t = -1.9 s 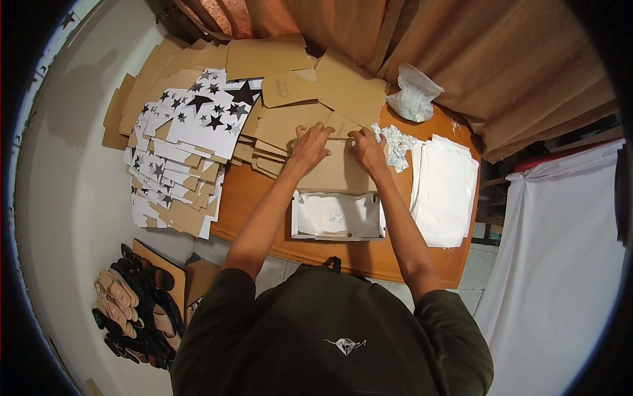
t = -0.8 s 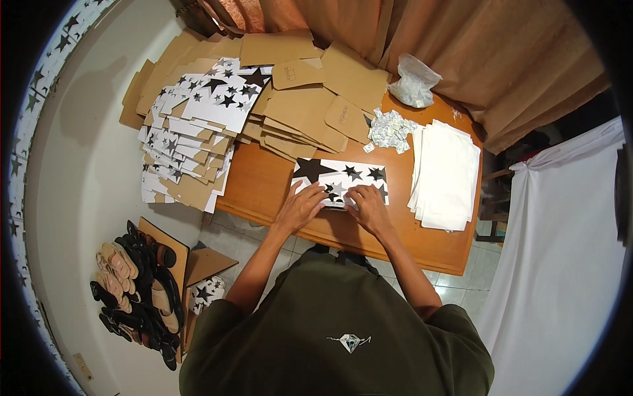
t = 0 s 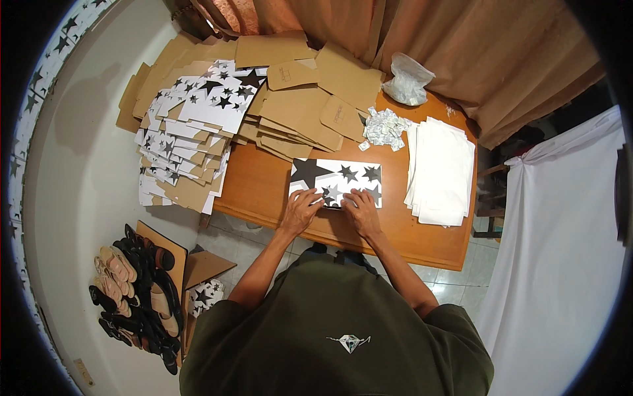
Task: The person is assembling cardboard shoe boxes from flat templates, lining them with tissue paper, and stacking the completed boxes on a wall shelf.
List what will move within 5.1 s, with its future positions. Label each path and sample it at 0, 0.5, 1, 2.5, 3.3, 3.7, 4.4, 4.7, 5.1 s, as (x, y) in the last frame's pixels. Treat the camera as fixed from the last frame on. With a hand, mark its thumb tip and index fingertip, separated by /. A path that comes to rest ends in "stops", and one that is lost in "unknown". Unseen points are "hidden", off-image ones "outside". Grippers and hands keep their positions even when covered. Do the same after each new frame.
star-patterned shoe box: (335, 183) (335, 185) (335, 185) (335, 186) (334, 186) (327, 190) (280, 251) (216, 357) outside
left hand: (316, 208)/(322, 201) (326, 214)/(326, 205) (328, 211)/(325, 206) (329, 211)/(328, 207) (361, 216)/(355, 213) (375, 229)/(345, 218) (307, 278)/(268, 285) (255, 364)/(222, 380) outside
right hand: (347, 208)/(344, 202) (341, 215)/(343, 203) (344, 216)/(340, 207) (346, 216)/(340, 207) (379, 169)/(375, 160) (373, 185)/(364, 172) (324, 250)/(305, 217) (255, 341)/(220, 330) outside

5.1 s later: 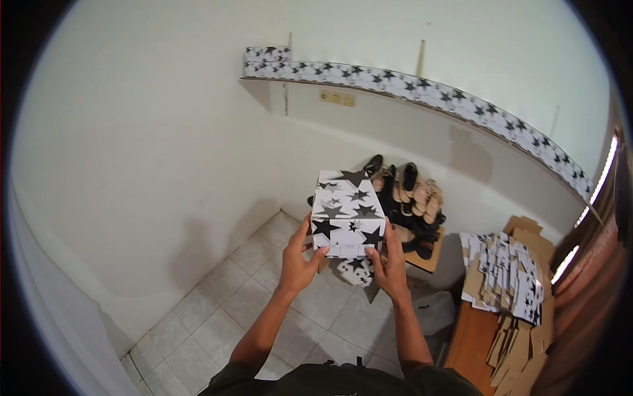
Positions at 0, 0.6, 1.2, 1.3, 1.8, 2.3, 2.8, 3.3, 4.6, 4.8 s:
star-patterned shoe box: (347, 213) (275, 117) (271, 83) (271, 77) (280, 58) (292, 54) (299, 59) (303, 60) (298, 53) (298, 53)
left hand: (327, 247)/(309, 212) (255, 133)/(248, 117) (248, 93)/(240, 75) (245, 87)/(238, 69) (250, 67)/(244, 52) (266, 62)/(261, 49) (273, 64)/(269, 52) (274, 67)/(271, 57) (267, 103)/(274, 94) (286, 135)/(296, 129)
right hand: (370, 247)/(388, 218) (282, 135)/(287, 113) (264, 92)/(269, 74) (261, 86)/(267, 69) (261, 65)/(265, 51) (274, 60)/(278, 48) (280, 62)/(283, 52) (284, 66)/(287, 58) (285, 104)/(293, 94) (298, 142)/(312, 139)

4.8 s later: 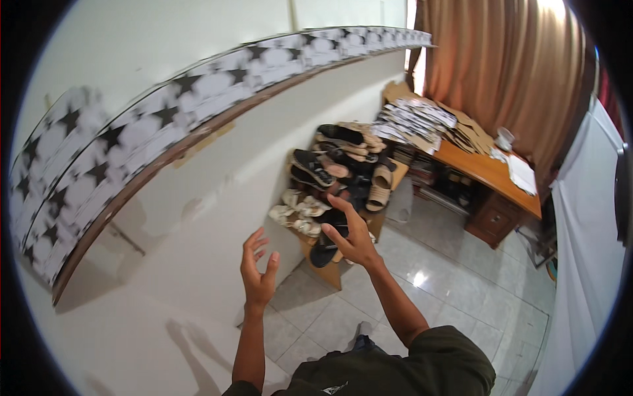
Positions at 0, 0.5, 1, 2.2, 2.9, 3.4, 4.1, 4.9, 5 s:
star-patterned foldable shoe box template: (427, 112) (427, 112) (427, 112) (427, 112) (442, 105) (446, 92) (467, 84) (510, 130) (507, 142)
left hand: (275, 254)/(259, 231) (408, 211)/(401, 199) (442, 173)/(436, 166) (445, 129)/(438, 126) (434, 119)/(434, 113) (437, 112)/(436, 100) (448, 98)/(442, 101) (480, 126)/(468, 128) (476, 126)/(466, 126)
right hand: (323, 228)/(331, 198) (449, 217)/(455, 204) (470, 181)/(475, 175) (455, 131)/(455, 129) (452, 130)/(451, 126) (457, 112)/(457, 110) (482, 110)/(482, 111) (520, 155)/(520, 153) (525, 158)/(525, 158)

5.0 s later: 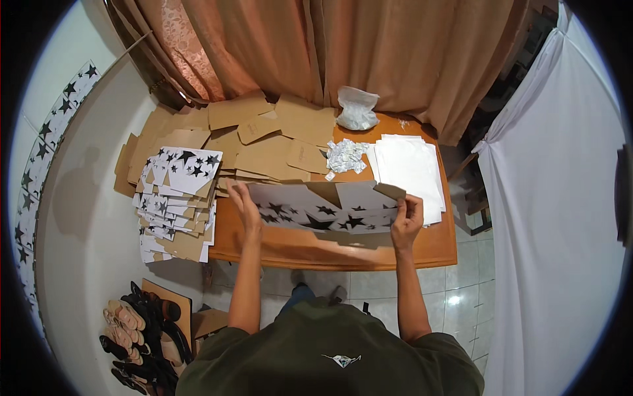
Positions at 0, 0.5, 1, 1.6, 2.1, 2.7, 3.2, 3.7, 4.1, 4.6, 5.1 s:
star-patterned foldable shoe box template: (324, 210) (342, 201) (330, 200) (325, 208) (329, 206) stops
left hand: (242, 183)/(232, 177) (271, 193)/(275, 195) (273, 210)/(278, 212) (267, 207)/(267, 210) (287, 211)/(284, 195) (297, 222)/(293, 206) (305, 224)/(296, 207) (297, 190)/(308, 188) (309, 199)/(303, 193) (275, 197)/(281, 187) (299, 212)/(287, 189)
right hand: (401, 201)/(401, 199) (409, 188)/(408, 187) (383, 187)/(383, 187) (376, 183)/(376, 187) (369, 201)/(377, 200) (362, 209)/(368, 203) (349, 229)/(368, 203) (344, 226)/(350, 200) (342, 225)/(347, 206) (351, 222)/(361, 207) (355, 216)/(382, 197)

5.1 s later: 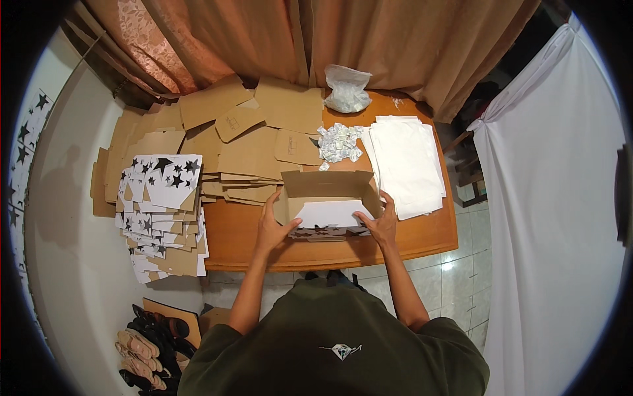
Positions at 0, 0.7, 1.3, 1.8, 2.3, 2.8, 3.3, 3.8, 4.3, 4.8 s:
left hand: (295, 216)/(279, 192) (299, 227)/(279, 200) (296, 227)/(274, 200) (299, 230)/(296, 201) (288, 226)/(286, 198) (290, 225)/(275, 205) (292, 228)/(277, 210) (290, 228)/(278, 206) (288, 229)/(280, 208) (293, 227)/(282, 206)
right hand: (356, 213)/(383, 191) (355, 226)/(370, 201) (344, 216)/(354, 186) (357, 220)/(360, 196) (369, 210)/(365, 195) (378, 205)/(386, 181) (318, 223)/(317, 197) (317, 231)/(319, 205) (335, 227)/(355, 197) (343, 231)/(351, 210)

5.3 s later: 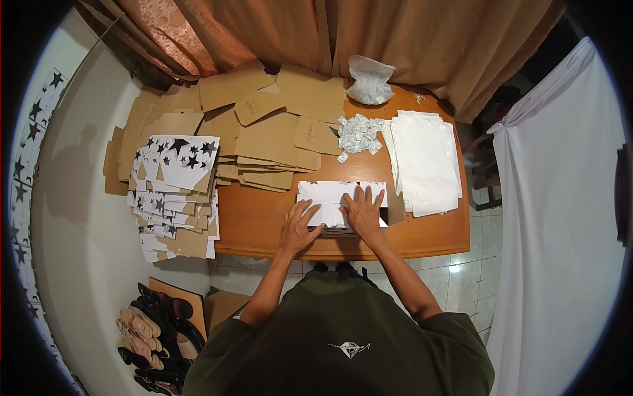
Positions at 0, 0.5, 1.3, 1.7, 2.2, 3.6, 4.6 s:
star-patterned foldable shoe box template: (341, 208) (341, 207) (342, 208) (341, 208) (340, 208) (343, 208) (348, 195)
left hand: (322, 225)/(318, 205) (321, 226)/(319, 211) (317, 217)/(318, 205) (335, 216)/(334, 189) (350, 208)/(343, 189) (317, 222)/(304, 198) (321, 216)/(316, 209)
right hand: (343, 209)/(351, 198) (337, 199)/(334, 189) (337, 208)/(335, 194) (358, 204)/(360, 186) (377, 221)/(380, 198) (364, 224)/(387, 199) (359, 177)/(357, 152)

